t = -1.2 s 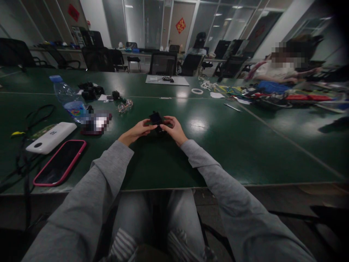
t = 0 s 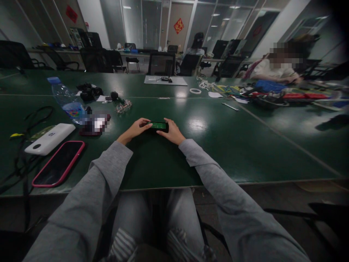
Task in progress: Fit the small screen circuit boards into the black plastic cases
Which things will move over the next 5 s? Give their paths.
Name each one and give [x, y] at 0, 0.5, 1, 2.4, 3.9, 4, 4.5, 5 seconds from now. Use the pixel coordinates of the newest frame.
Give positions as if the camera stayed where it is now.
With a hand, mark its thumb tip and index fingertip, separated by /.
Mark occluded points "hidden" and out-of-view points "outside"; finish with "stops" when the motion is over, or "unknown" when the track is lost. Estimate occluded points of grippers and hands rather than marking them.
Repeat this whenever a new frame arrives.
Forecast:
black plastic case: [160, 127] [159, 127] [159, 127] [158, 125] [162, 116] [167, 112] [162, 124] [163, 125]
left hand: [152, 125]/[150, 122] [151, 124]/[150, 121] [150, 121]/[149, 120] [150, 126]/[149, 121] [149, 125]/[149, 119] [150, 124]/[150, 120] [152, 122]/[151, 119] [154, 139]/[151, 116]
right hand: [158, 132]/[163, 118] [159, 133]/[160, 122] [158, 134]/[159, 122] [161, 132]/[159, 120] [160, 124]/[167, 109] [165, 121]/[173, 107] [159, 128]/[164, 119] [161, 125]/[163, 121]

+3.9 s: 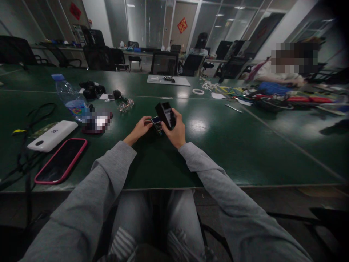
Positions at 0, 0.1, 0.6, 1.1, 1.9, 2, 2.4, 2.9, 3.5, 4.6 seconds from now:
black plastic case: [166, 116] [171, 112] [165, 124] [166, 125] [164, 129] [165, 129] [166, 126] [168, 126] [166, 127] [163, 127]
left hand: [152, 124]/[152, 118] [153, 124]/[153, 119] [155, 122]/[154, 119] [157, 139]/[154, 116] [156, 140]/[152, 115] [156, 139]/[152, 115] [156, 137]/[151, 114] [155, 137]/[151, 114] [155, 138]/[151, 115] [158, 128]/[154, 117]
right hand: [164, 124]/[171, 109] [168, 121]/[177, 107] [162, 128]/[167, 119] [164, 125]/[166, 121] [160, 140]/[161, 122] [160, 140]/[161, 122] [161, 137]/[164, 121] [163, 137]/[166, 121] [161, 136]/[163, 120] [160, 137]/[159, 121]

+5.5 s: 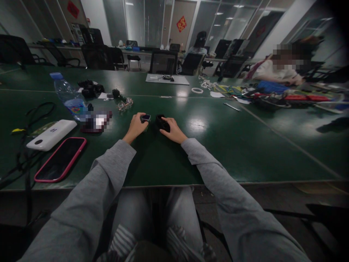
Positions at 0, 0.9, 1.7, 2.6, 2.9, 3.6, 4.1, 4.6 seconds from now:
left hand: [147, 123]/[146, 115] [148, 122]/[145, 115] [144, 120]/[144, 117] [143, 119]/[143, 116] [140, 118]/[140, 114] [138, 120]/[141, 114] [148, 120]/[142, 114] [147, 118]/[146, 116]
right hand: [161, 131]/[161, 118] [160, 131]/[161, 118] [167, 122]/[168, 115] [167, 121]/[167, 118] [171, 119]/[168, 119] [169, 119]/[168, 119] [168, 119]/[169, 118] [164, 127]/[168, 117]

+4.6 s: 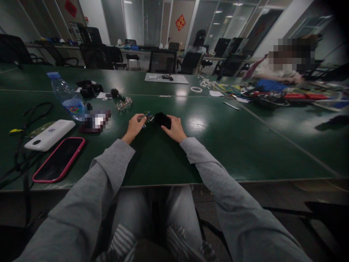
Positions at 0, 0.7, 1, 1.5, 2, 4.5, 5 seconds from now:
small green circuit board with screen: [148, 119] [146, 115] [146, 114] [145, 118] [146, 118] hidden [154, 124]
black plastic case: [162, 120] [163, 120] [163, 120] [274, 136] [295, 153] hidden [149, 124]
left hand: [146, 118]/[144, 115] [143, 113]/[145, 112] [146, 118]/[143, 113] [147, 121]/[143, 115] [149, 120]/[144, 116] [148, 118]/[150, 121] [152, 119]/[154, 123]
right hand: [163, 127]/[166, 116] [162, 126]/[166, 116] [163, 127]/[167, 116] [267, 136]/[279, 131] unknown

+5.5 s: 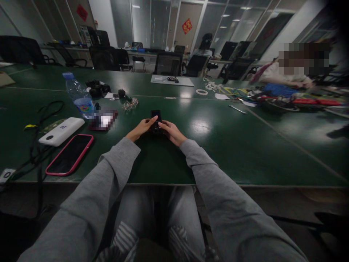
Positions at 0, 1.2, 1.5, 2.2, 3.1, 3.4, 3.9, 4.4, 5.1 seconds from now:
black plastic case: [156, 122] [162, 122] [162, 122] [161, 119] [158, 124] [160, 124] [184, 106] [174, 121] [171, 123]
left hand: [158, 117]/[158, 123] [159, 126]/[159, 123] [160, 128]/[159, 123] [160, 131]/[159, 119] [159, 126]/[157, 116] [159, 129]/[157, 118] [156, 130]/[156, 118] [156, 130]/[157, 119] [157, 130]/[155, 116]
right hand: [159, 123]/[158, 121] [161, 123]/[162, 119] [161, 124]/[162, 119] [160, 126]/[163, 117] [164, 120]/[163, 124] [166, 120]/[167, 120] [181, 112]/[187, 106] [172, 122]/[177, 119] [168, 124]/[170, 121]

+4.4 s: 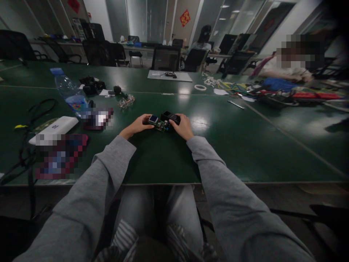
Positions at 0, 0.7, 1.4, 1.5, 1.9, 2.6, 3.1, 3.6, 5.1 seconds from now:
right hand: [170, 120]/[175, 116] [166, 122]/[168, 118] stops

